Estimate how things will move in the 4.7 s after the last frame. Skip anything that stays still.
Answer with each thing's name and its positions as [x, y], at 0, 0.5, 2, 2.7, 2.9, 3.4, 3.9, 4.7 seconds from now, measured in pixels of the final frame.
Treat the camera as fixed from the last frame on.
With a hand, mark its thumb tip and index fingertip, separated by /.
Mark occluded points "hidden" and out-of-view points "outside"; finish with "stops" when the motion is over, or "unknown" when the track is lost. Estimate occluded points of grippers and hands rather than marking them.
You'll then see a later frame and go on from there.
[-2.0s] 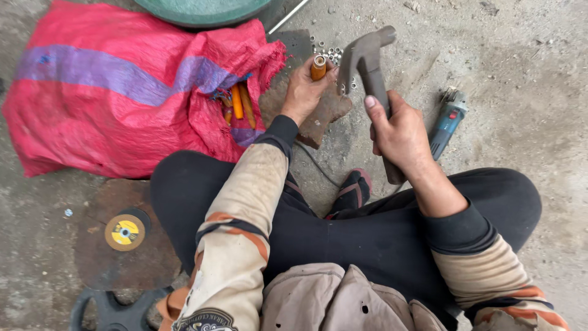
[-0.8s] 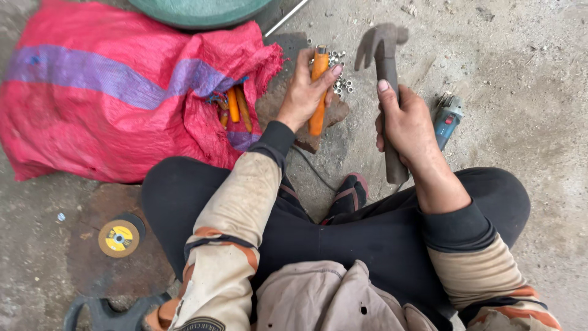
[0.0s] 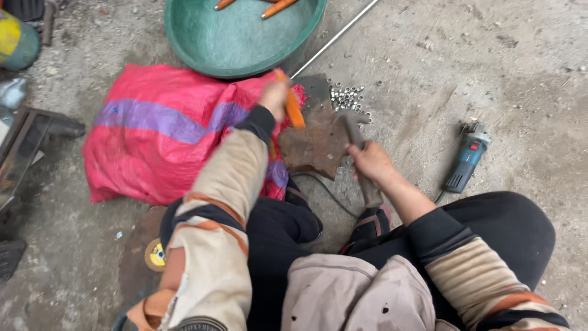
claw hammer: [358, 154] [341, 141] [329, 147] [329, 147] [329, 147] [347, 124] [373, 89] [349, 106]
orange wooden handle: [261, 130] [264, 132] [312, 99] [331, 112] [329, 115] [286, 87] [319, 102] [317, 101]
small metal ferrule: hidden hidden [355, 74] [373, 97] [368, 103] [281, 68] [325, 91] hidden
left hand: [290, 71]/[295, 77] [264, 126]/[259, 133] [317, 117]/[301, 106] [323, 132]/[319, 108] [326, 134]/[320, 110] [302, 77]/[294, 83] [337, 99]/[332, 93] [338, 99]/[334, 85]
right hand: [349, 143]/[355, 153] [335, 146]/[351, 143] [359, 76]/[356, 68] [370, 99]/[374, 89] [363, 108]/[368, 98] [343, 144]/[360, 127] [369, 115]/[384, 117] [348, 127]/[370, 126]

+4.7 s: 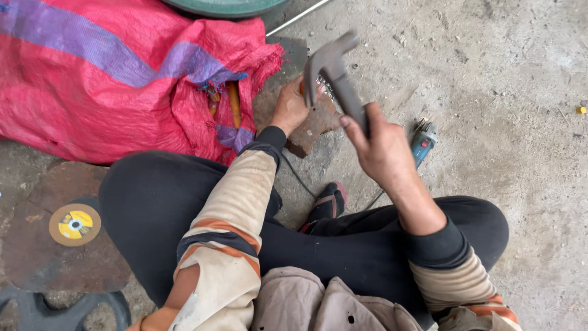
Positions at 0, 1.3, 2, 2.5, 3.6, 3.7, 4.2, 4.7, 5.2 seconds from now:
claw hammer: [349, 101] [366, 88] [373, 97] [347, 112] [346, 113] [348, 106] [358, 111] [402, 89] [386, 100]
orange wooden handle: [303, 89] [312, 79] [314, 87] [316, 96] [317, 89] [317, 88] [306, 99] [313, 89] [314, 85]
small metal ferrule: hidden hidden [317, 66] hidden hidden hidden [318, 61] [324, 51] [317, 79]
left hand: [322, 92]/[320, 77] [326, 91]/[321, 86] [331, 84]/[324, 75] [327, 96]/[322, 91] [324, 95]/[324, 79] [324, 92]/[322, 77] [327, 81]/[315, 66] [334, 70]/[327, 65] [328, 90]/[330, 87]
right hand: [347, 122]/[366, 125] [354, 116]/[375, 118] [362, 107]/[374, 115] [341, 122]/[365, 122] [337, 124]/[361, 125] [342, 125]/[366, 128] [351, 119]/[364, 130] [392, 100]/[390, 113] [377, 121]/[396, 87]

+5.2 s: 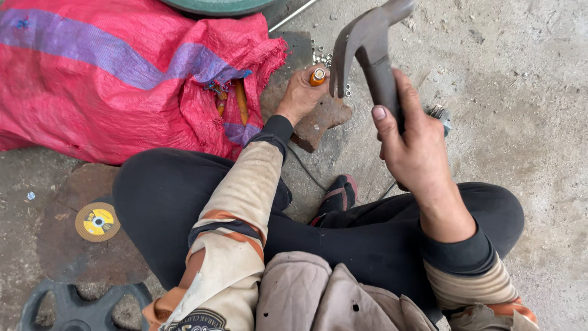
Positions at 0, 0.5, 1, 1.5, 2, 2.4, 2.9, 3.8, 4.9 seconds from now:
claw hammer: [384, 90] [362, 91] [400, 93] [416, 97] [391, 103] [354, 115] [373, 98] [309, 117] [319, 142]
orange wooden handle: [316, 80] [316, 80] [316, 80] [326, 76] [317, 92] [321, 95] [315, 91] [292, 73] hidden
small metal ferrule: [319, 74] [320, 56] [321, 32] [333, 23] [325, 81] [324, 67] [324, 47] hidden hidden
left hand: [331, 84]/[333, 81] [334, 90]/[332, 85] [332, 71]/[319, 63] [341, 64]/[333, 54] [331, 101]/[326, 86] [330, 102]/[327, 90] [331, 84]/[319, 66] [296, 56]/[293, 60] [215, 129]/[206, 126]
right hand: [375, 112]/[394, 76] [351, 115]/[368, 83] [394, 99]/[407, 73] [412, 102]/[421, 76] [384, 119]/[400, 84] [348, 124]/[360, 99] [368, 102]/[377, 85] [309, 137]/[321, 130] [321, 96]/[327, 95]

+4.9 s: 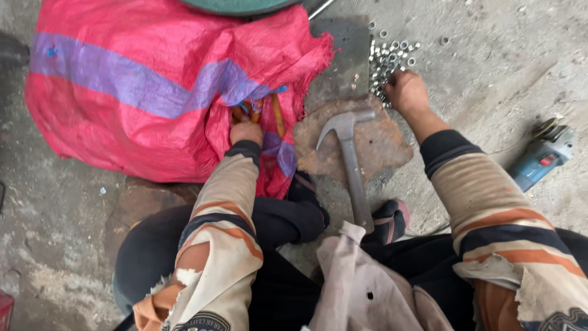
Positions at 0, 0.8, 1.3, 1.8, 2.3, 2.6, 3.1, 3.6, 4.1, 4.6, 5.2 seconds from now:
claw hammer: [352, 165] [352, 165] [352, 165] [352, 165] [352, 165] [380, 146] [481, 234] [398, 202] [397, 211] [407, 207] [473, 241]
dark orange wooden handle: hidden [282, 128] [391, 206] [388, 227] [358, 158] [315, 108] [365, 109] hidden hidden hidden [382, 117]
small metal ferrule: hidden [422, 50] [431, 254] [441, 256] [367, 138] [312, 94] [372, 98] hidden hidden hidden [389, 106]
left hand: [252, 120]/[243, 116] [245, 72]/[271, 68] [414, 225]/[396, 197] [416, 245]/[399, 222] [399, 171]/[380, 146] [345, 98]/[333, 106] [392, 115]/[387, 104] [389, 120]/[390, 94] [393, 127]/[392, 101] [389, 124]/[385, 95] [414, 128]/[399, 118]
right hand: [381, 85]/[390, 82] [422, 50]/[430, 38] [432, 269]/[443, 244] [440, 268]/[453, 245] [437, 171]/[451, 148] [375, 162]/[398, 144] [459, 242]/[466, 216] [398, 205]/[429, 200] [392, 210]/[428, 209] [401, 198]/[425, 199] [459, 234]/[466, 225]

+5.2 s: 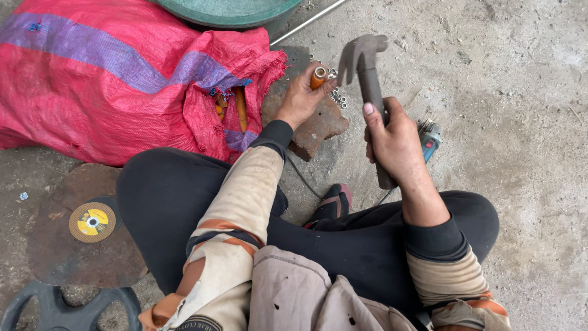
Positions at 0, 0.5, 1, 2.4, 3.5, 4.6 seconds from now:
claw hammer: [372, 101] [341, 107] [337, 112] [335, 127] [312, 114] [306, 133]
dark orange wooden handle: [316, 80] hidden hidden [302, 67] [267, 66] [249, 8]
small metal ferrule: [320, 72] hidden hidden [307, 36] [284, 22] outside
green plastic basin: [228, 10] [228, 10] [228, 10] [228, 10] [228, 10] outside
left hand: [336, 85]/[326, 83] [329, 96]/[327, 84] [328, 95]/[328, 78] [324, 62]/[314, 64] [284, 47]/[277, 45] [233, 60]/[229, 44]
right hand: [366, 106]/[370, 115] [337, 119]/[359, 115] [331, 120]/[354, 124] [323, 120]/[328, 121] [305, 126]/[317, 119] [336, 124]/[338, 130]

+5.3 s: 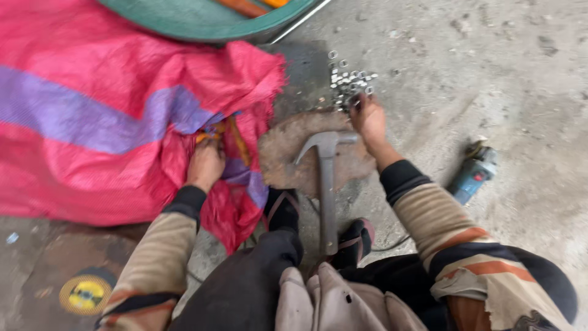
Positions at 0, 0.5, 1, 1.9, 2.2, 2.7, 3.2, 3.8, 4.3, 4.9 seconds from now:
claw hammer: [327, 184] [327, 184] [327, 184] [327, 184] [327, 184] [327, 184] [327, 184] [327, 184] [387, 171] [384, 240]
orange wooden handle: hidden hidden [189, 129] [285, 147] [297, 142] [356, 195] [363, 200] [353, 172] [311, 134] hidden
small metal ferrule: hidden hidden hidden hidden [396, 73] [391, 198] [388, 217] [366, 166] [308, 112] hidden
left hand: [225, 145]/[229, 140] [194, 149]/[194, 137] [191, 139]/[177, 103] [283, 152]/[268, 132] [316, 150]/[304, 124] [374, 211]/[371, 178] [380, 220]/[381, 185] [381, 183]/[363, 173] [340, 119]/[320, 130] [384, 124]/[375, 109]
right hand: [353, 106]/[359, 99] [359, 110]/[355, 106] [362, 103]/[367, 100] [355, 98]/[362, 91] [404, 72]/[400, 66] [395, 208]/[416, 177] [392, 227]/[398, 210] [388, 200]/[408, 153] [380, 156]/[390, 140] [377, 225]/[400, 213]

